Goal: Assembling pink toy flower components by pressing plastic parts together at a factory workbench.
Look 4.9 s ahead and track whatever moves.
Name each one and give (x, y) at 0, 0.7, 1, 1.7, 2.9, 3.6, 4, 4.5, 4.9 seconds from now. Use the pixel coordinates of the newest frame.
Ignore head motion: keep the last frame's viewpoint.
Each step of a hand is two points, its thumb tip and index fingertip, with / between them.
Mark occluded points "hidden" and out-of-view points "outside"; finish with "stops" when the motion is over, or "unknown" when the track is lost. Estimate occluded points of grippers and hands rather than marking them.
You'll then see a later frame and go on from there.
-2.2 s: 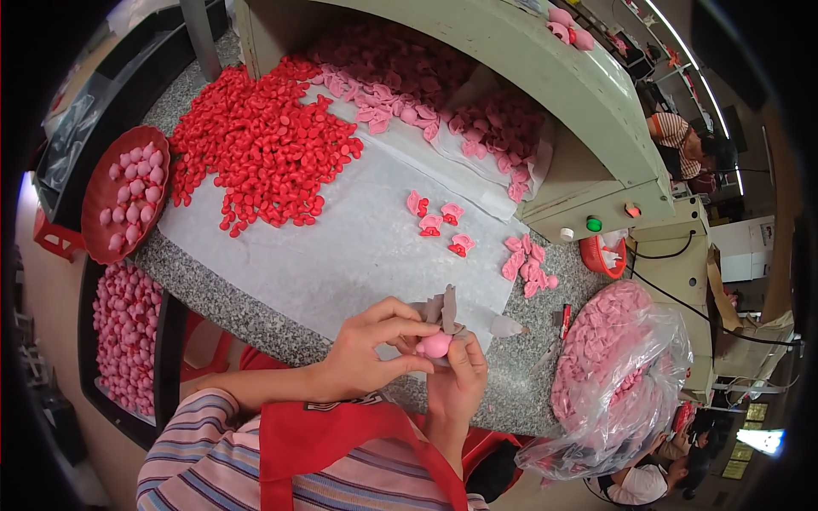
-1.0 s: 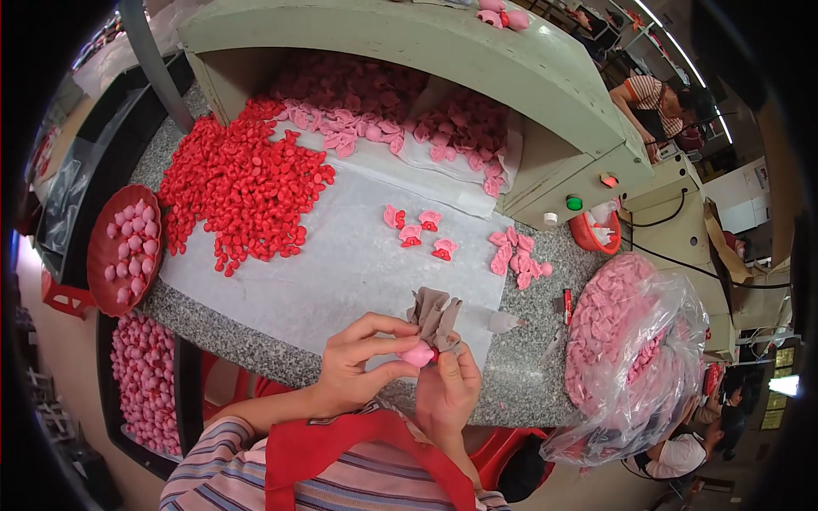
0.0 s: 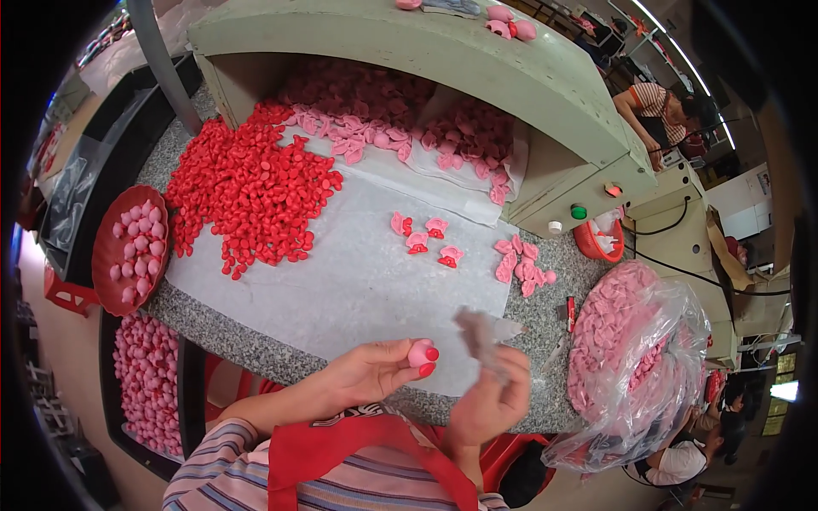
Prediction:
round pink toy with red feet: (423, 355) (414, 346) (408, 348) (413, 344) hidden hidden hidden hidden hidden
grey cloth: (477, 335) (555, 343) stops
translucent glue bottle: (506, 330) (506, 330) (506, 330) (506, 330) (506, 329) (485, 337) (494, 381) (452, 398) (451, 400)
pink half shell with red feet: (401, 225) (401, 225) (401, 225) (401, 225) (401, 225) (389, 306) (421, 327) stops
left hand: (403, 342)/(427, 341) (395, 338)/(420, 321) (389, 347)/(407, 326) (399, 365)/(400, 328) (376, 215)/(366, 202) (392, 285)/(410, 284) (409, 332)/(423, 296) (396, 329)/(412, 296) (400, 337)/(414, 300)
right hand: (490, 363)/(490, 359) (401, 358)/(425, 329) (394, 355)/(415, 333) (432, 344)/(423, 322) (501, 334)/(528, 323) (482, 340)/(488, 322) (490, 390)/(512, 369) (432, 396)/(452, 378) (430, 395)/(448, 379)

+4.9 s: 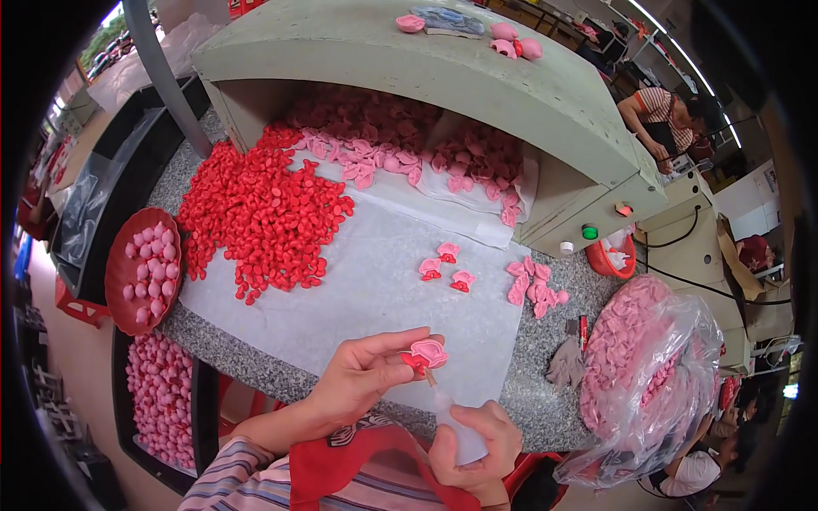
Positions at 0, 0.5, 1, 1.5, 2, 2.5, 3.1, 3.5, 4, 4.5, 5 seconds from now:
translucent glue bottle: (459, 429) (454, 426) (454, 427) (457, 430) (457, 428) (465, 425) (468, 426) (472, 423) (474, 420) (473, 423) (467, 422)
pink half shell with red feet: (427, 355) (427, 357) (427, 360) (426, 362) (424, 363) (421, 361) (416, 363) (415, 360) (413, 358) stops
right hand: (440, 423)/(457, 408) (442, 425)/(454, 407) (442, 423)/(453, 408) (439, 424)/(456, 409) (442, 423)/(457, 408) (448, 417)/(466, 401) stops

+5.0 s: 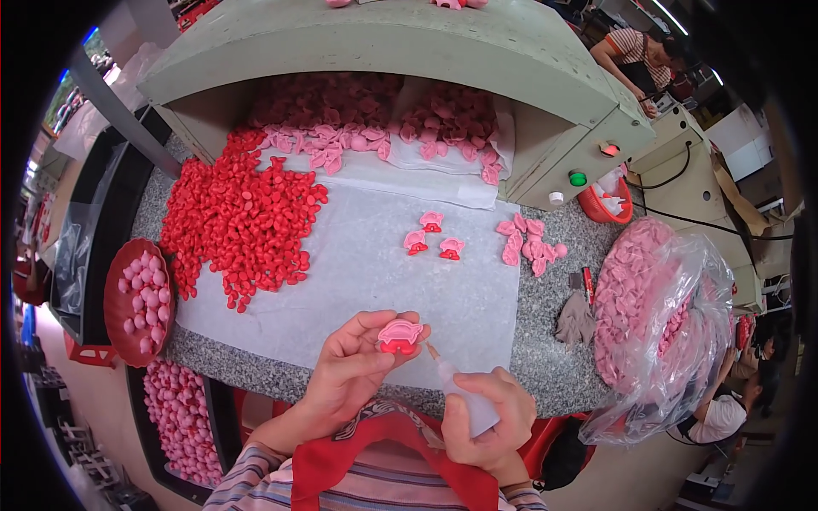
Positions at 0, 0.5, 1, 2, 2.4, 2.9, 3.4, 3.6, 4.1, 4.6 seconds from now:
translucent glue bottle: (468, 401) (460, 399) (445, 402) (444, 414) (442, 412) (447, 420) stops
left hand: (391, 359)/(397, 310) (387, 360)/(387, 311) (382, 356)/(379, 308) (376, 342)/(387, 305) (374, 342)/(385, 304) (376, 348)/(389, 308) unknown
right hand: (453, 396)/(465, 377) (444, 393)/(457, 377) (430, 395)/(438, 379) (427, 408)/(439, 388) (427, 406)/(438, 385) (432, 415)/(442, 396) stops

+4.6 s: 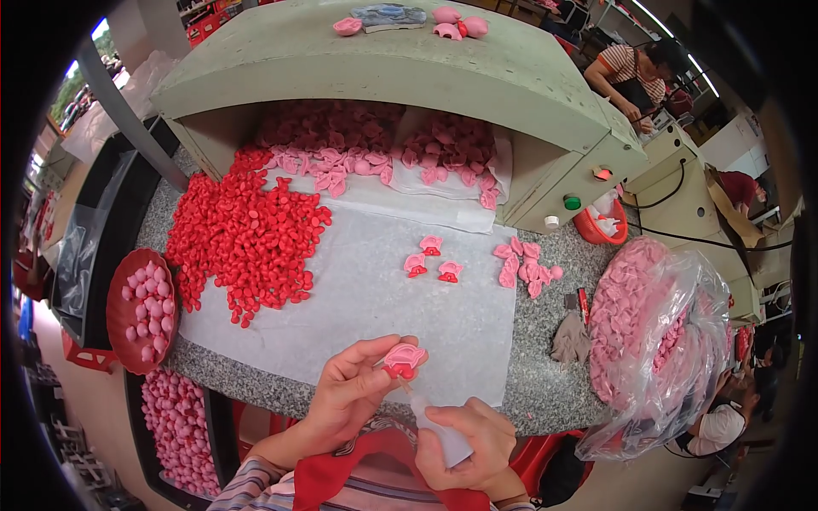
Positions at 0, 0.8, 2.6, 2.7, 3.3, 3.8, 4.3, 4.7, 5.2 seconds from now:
translucent glue bottle: (441, 433) (446, 432) (481, 401) (481, 401) (483, 408) (481, 417) (478, 427) (458, 437) (449, 447)
pink half shell with red feet: hidden hidden (430, 361) (430, 362) (433, 369) (436, 373) (442, 381) (429, 380) (423, 387)
plain pink half shell: hidden hidden (442, 368) (442, 368) (443, 372) (446, 376) (448, 383) (435, 384) (427, 393)
right hand: (427, 428)/(439, 407) (435, 424)/(448, 403) (440, 381)/(454, 361) (439, 382)/(453, 362) (441, 387)/(454, 371) (440, 388)/(457, 375) (440, 391)/(458, 382) (435, 393)/(445, 387) (428, 404)/(435, 398)

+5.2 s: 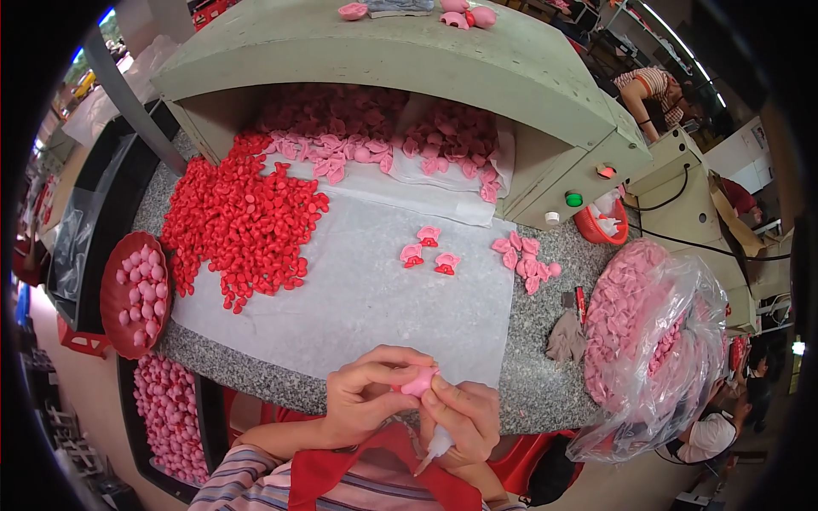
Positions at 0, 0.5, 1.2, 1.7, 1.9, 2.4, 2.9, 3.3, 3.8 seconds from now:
translucent glue bottle: (440, 442) (442, 440) (478, 366) (472, 374) (470, 385) (470, 387) (475, 361) stops
pink half shell with red feet: (415, 379) (417, 378) (434, 352) (425, 362) (418, 365) (417, 367) (457, 348) (464, 356) (466, 359)
plain pink half shell: (419, 386) (421, 385) (444, 360) (435, 371) (428, 375) (428, 375) (451, 356) (458, 364) (460, 366)
left hand: (414, 403)/(413, 376) (414, 399)/(418, 378) (425, 404)/(430, 335) (428, 389)/(437, 348) (425, 393)/(429, 347) (424, 387)/(427, 358) (439, 368)/(447, 335) (447, 365)/(454, 341) (452, 373)/(456, 349)
right hand: (420, 397)/(427, 391) (423, 390)/(430, 390) (420, 374)/(440, 347) (434, 380)/(442, 340) (425, 388)/(438, 358) (426, 383)/(440, 369) (478, 351)/(452, 336) (479, 361)/(465, 346) (469, 363)/(473, 347)

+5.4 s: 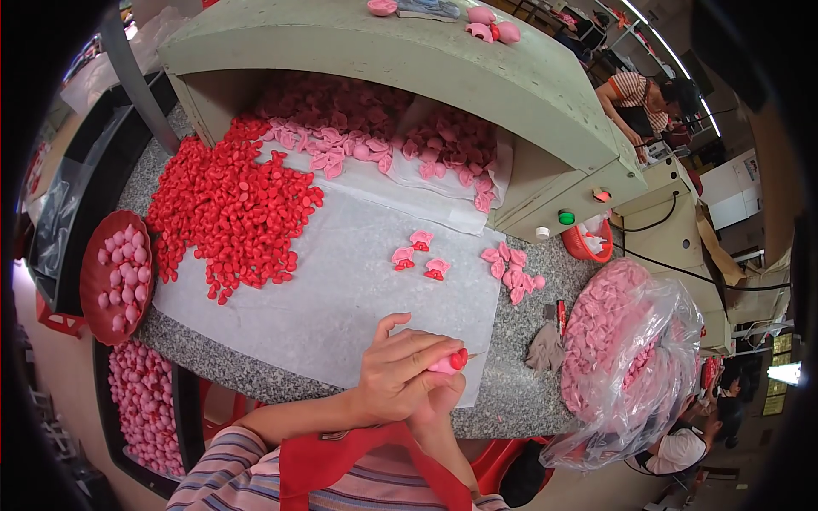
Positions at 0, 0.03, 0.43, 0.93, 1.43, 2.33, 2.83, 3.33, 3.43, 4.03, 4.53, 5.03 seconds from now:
translucent glue bottle: hidden hidden (461, 383) (450, 387) (446, 383) (456, 381) (451, 394) (444, 391) (444, 388) (452, 367) (446, 389) (445, 400)
pink half shell with red feet: (450, 360) (451, 362) (424, 365) (407, 360) (407, 341) (424, 367) (419, 375) (414, 374) (416, 370) (418, 352) (412, 370) (403, 367)
plain pink half shell: (442, 367) (443, 368) (416, 371) (403, 369) (402, 352) (416, 372) (412, 378) (409, 375) (409, 372) (412, 353) (406, 371) (395, 372)
left hand: (442, 373)/(455, 350) (443, 372)/(456, 349) (417, 377)/(436, 349) (393, 369)/(416, 346) (385, 349)/(412, 329) (422, 385)/(426, 357) (407, 383)/(413, 370) (402, 373)/(403, 366) (402, 367)/(403, 361) (398, 358)/(415, 339) (395, 370)/(404, 360) (385, 371)/(405, 349)
right hand: (453, 361)/(433, 340) (453, 361)/(432, 340) (442, 382)/(445, 368) (414, 377)/(428, 370) (404, 362)/(420, 359) (426, 374)/(437, 351) (395, 389)/(425, 358) (391, 384)/(412, 357) (391, 382)/(413, 354) (396, 368)/(418, 337) (390, 385)/(414, 353) (396, 385)/(421, 358)

